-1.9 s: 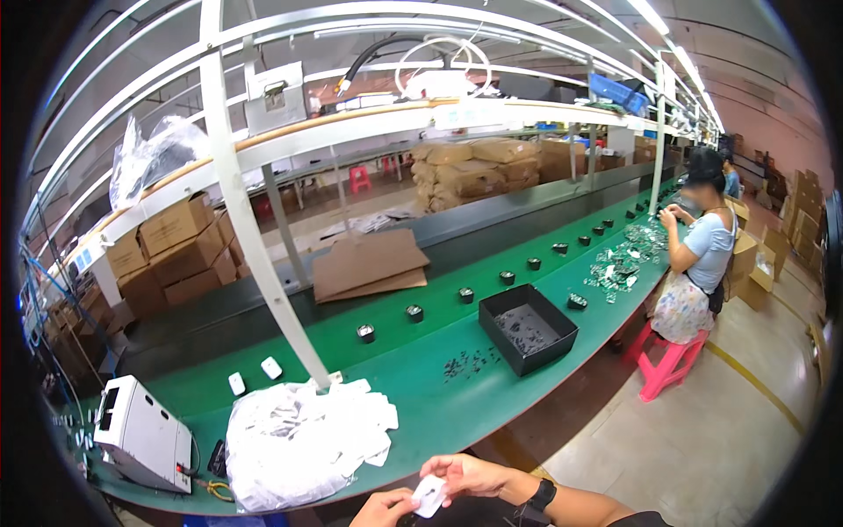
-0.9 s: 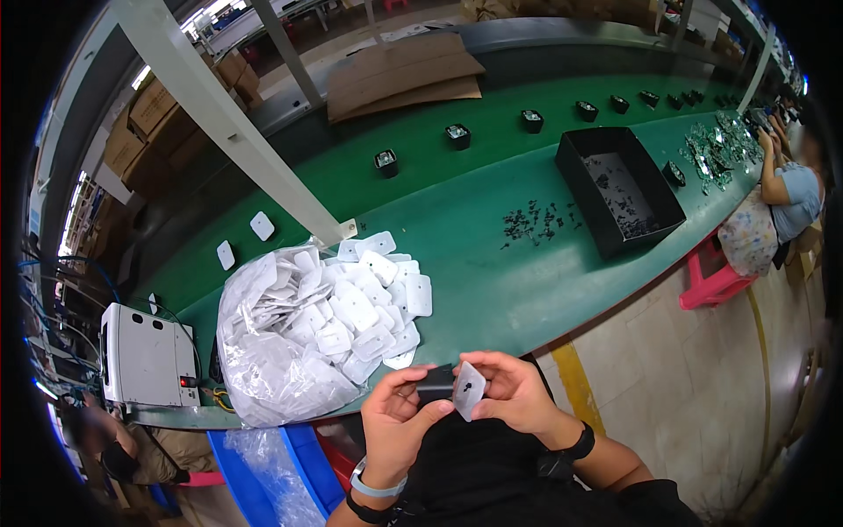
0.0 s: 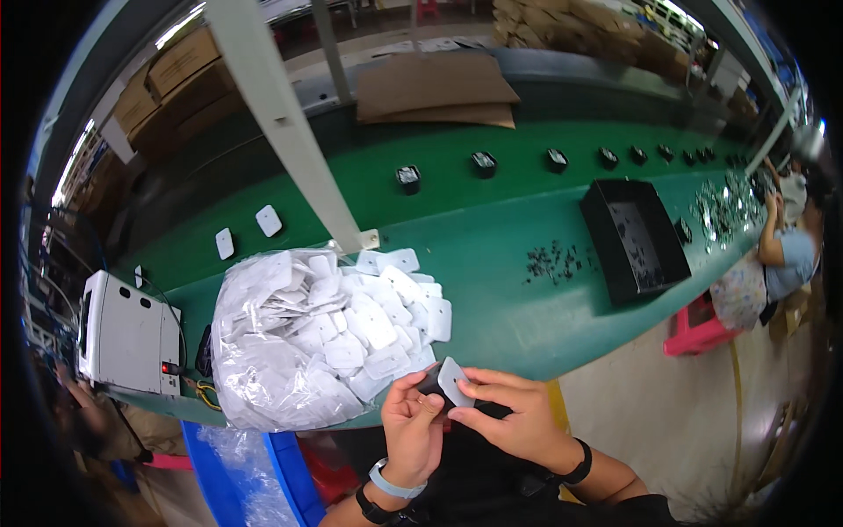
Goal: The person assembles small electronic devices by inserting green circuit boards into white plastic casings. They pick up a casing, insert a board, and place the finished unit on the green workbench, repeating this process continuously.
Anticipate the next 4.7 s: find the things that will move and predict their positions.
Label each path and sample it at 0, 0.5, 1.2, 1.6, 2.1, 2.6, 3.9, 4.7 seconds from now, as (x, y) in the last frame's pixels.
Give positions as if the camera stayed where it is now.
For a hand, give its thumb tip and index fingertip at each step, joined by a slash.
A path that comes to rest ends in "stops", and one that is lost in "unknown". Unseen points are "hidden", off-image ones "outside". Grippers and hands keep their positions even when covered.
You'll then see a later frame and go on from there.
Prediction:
white plastic cover: (454, 382) (390, 198) (350, 197) stops
white plastic cover: hidden hidden hidden hidden (405, 392) (435, 407) (365, 410) (418, 399)
black casing with circuit board: (408, 178) (408, 178) (408, 178) (408, 178) (408, 178) (408, 178) (387, 189) (482, 353)
small black plastic button: hidden hidden hidden hidden hidden hidden (367, 408) (417, 393)
left hand: (435, 395)/(420, 371) (404, 412)/(396, 390) (376, 368)/(365, 339) (353, 368)/(344, 332) (426, 404)/(409, 371) (453, 416)/(440, 381) (362, 413)/(366, 401) (393, 401)/(418, 379)
right hand: (452, 416)/(461, 385) (390, 214)/(403, 203) (446, 221)/(451, 207) (566, 290)/(567, 285) (536, 281)/(535, 279) (463, 408)/(460, 398) (380, 211)/(374, 189) (497, 356)/(491, 350)

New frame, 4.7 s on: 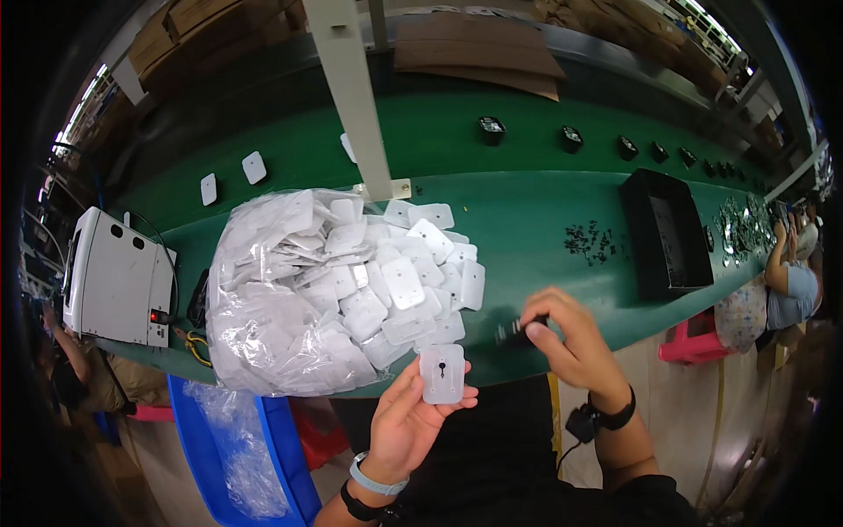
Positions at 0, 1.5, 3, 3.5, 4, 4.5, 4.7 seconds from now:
white plastic cover: (441, 373) (461, 398) (454, 384) (467, 384) (469, 380) (449, 165) (411, 147)
black casing with circuit board: (520, 329) (537, 303) (513, 373) (498, 377) (490, 376) hidden hidden
small black plastic button: (441, 366) (465, 395) (454, 378) (468, 381) hidden hidden hidden
left hand: (415, 373)/(443, 350) (457, 404)/(462, 380) (422, 390)/(454, 354) (465, 410)/(459, 365) (477, 406)/(467, 373) (451, 386)/(434, 370) (433, 399)/(423, 391)
right hand: (534, 334)/(528, 327) (471, 398)/(475, 377) (522, 382)/(523, 341) (492, 397)/(499, 361) (492, 392)/(489, 360) (462, 161)/(459, 142) (420, 143)/(418, 130)

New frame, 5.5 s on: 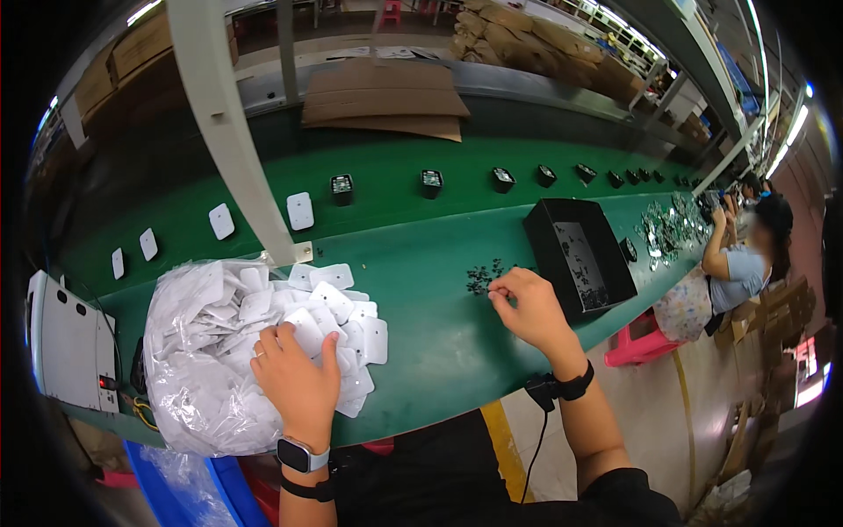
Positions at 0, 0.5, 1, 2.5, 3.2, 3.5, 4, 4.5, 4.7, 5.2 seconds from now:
white plastic cover: (304, 332) (302, 333) (356, 380) (387, 361) (391, 343) (388, 347) (382, 339) stops
left hand: (328, 342)/(292, 328) (315, 334)/(294, 312) (355, 379)/(342, 341) (371, 366)/(359, 338) (386, 355)/(362, 327) (376, 354)/(359, 327) (386, 354)/(372, 324) (387, 353)/(371, 324) (386, 353)/(370, 323) (379, 345)/(377, 329)
right hand: (496, 295)/(496, 292) (474, 290)/(479, 289) (426, 278)/(428, 274) (398, 348)/(402, 342) (399, 334)/(400, 329) (396, 340)/(399, 334) (390, 336)/(378, 314) (386, 332)/(379, 314) (385, 333)/(380, 312) (386, 340)/(381, 317)

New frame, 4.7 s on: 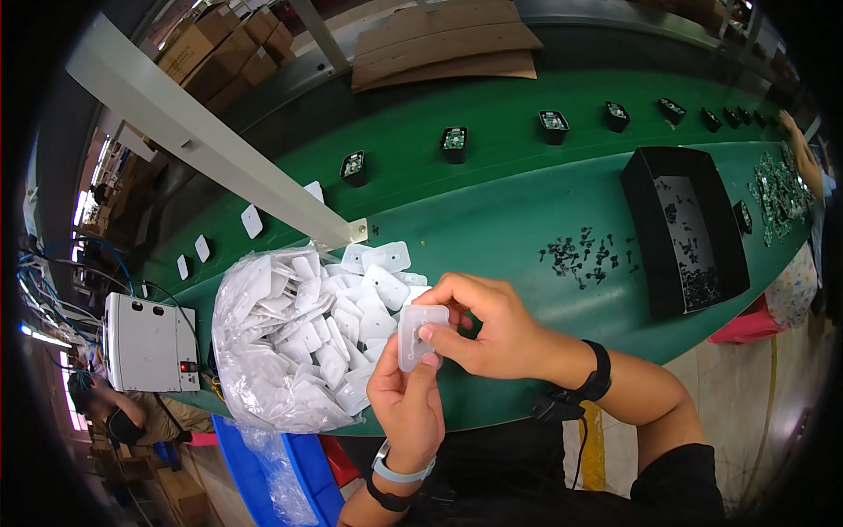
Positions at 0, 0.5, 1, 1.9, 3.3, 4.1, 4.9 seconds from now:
white plastic cover: (421, 336) (420, 343) (396, 385) (366, 425) (388, 347) (391, 356) (387, 367)
black casing with circuit board: (353, 167) (353, 167) (353, 167) (353, 167) (424, 338) (408, 358) (404, 368)
small black plastic button: hidden (423, 340) (399, 384) (375, 419) (394, 341) hidden hidden
left hand: (429, 355)/(417, 317) (420, 347)/(422, 327) (392, 388)/(397, 373) (371, 427)/(375, 411) (365, 359)/(386, 329) (392, 377)/(385, 345) (398, 391)/(384, 359)
right hand: (426, 334)/(421, 311) (426, 344)/(421, 317) (445, 401)/(450, 381) unknown

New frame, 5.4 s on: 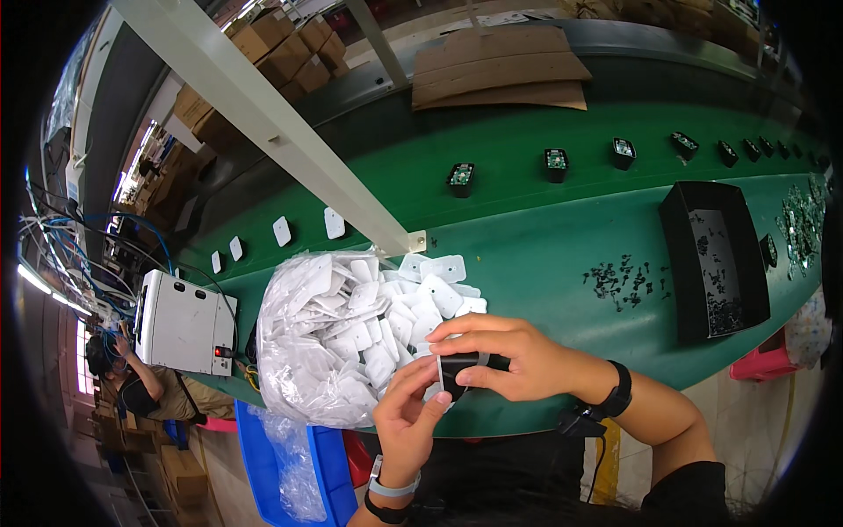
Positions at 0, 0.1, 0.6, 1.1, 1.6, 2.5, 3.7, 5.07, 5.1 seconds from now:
white plastic cover: (440, 373) (440, 367) (467, 338) (450, 346) (412, 186) (365, 204) stops
small black plastic button: hidden hidden (467, 337) (452, 345) hidden hidden hidden hidden hidden
left hand: (447, 395)/(436, 364) (451, 396)/(436, 367) (465, 362)/(449, 338) (441, 357)/(430, 331) (444, 398)/(434, 379) (426, 357)/(417, 335) (427, 327)/(442, 318) (474, 373)/(478, 355) (475, 374)/(478, 355)
right hand: (464, 378)/(437, 347) (466, 371)/(444, 337) (471, 347)/(467, 312) (459, 350)/(451, 322) (426, 184)/(424, 164) (496, 183)/(503, 174) (551, 286)/(550, 278) (486, 356)/(495, 350) (486, 356)/(496, 351)

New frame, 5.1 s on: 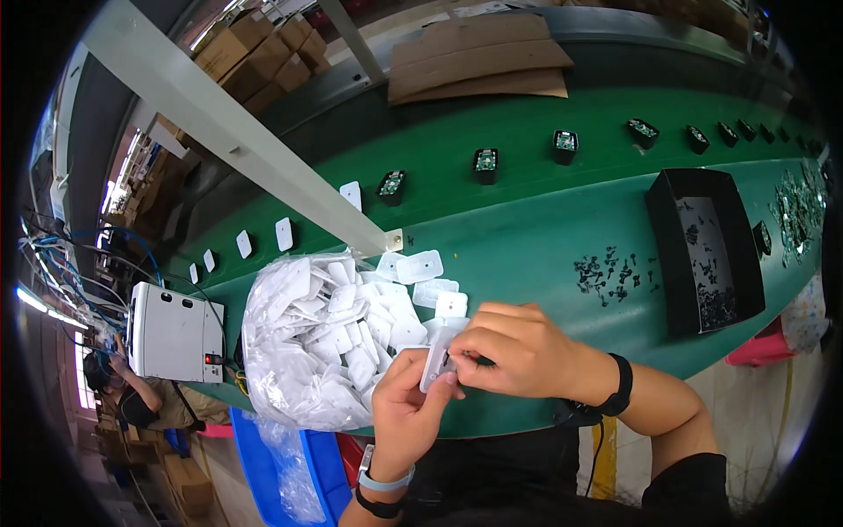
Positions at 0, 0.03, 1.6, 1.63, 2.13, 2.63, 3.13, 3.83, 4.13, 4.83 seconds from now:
white plastic cover: (439, 357) (438, 358) (389, 376) (390, 374) (428, 346) (440, 341) (435, 343) (394, 204) (382, 202) (382, 202)
black casing with circuit board: (391, 187) (391, 187) (393, 191) (392, 194) (435, 383) (447, 345) (442, 344) hidden hidden hidden
small black plastic button: hidden hidden (397, 374) (398, 373) (431, 337) (443, 333) hidden hidden hidden hidden
left hand: (452, 375)/(455, 356) (453, 376)/(455, 356) (390, 387)/(400, 373) (391, 386)/(401, 371) (409, 358)/(435, 336) (442, 363)/(436, 334) (444, 365)/(438, 340) (394, 373)/(375, 350) (363, 346)/(351, 326) (355, 307)/(347, 298)
right hand: (462, 358)/(470, 352) (462, 358)/(471, 353) (405, 200)/(402, 188) (406, 196)/(407, 187) (477, 379)/(462, 341) (463, 339)/(462, 316) (461, 346)/(453, 326) (400, 199)/(401, 181) (400, 185)/(401, 180) (585, 259)/(580, 257)

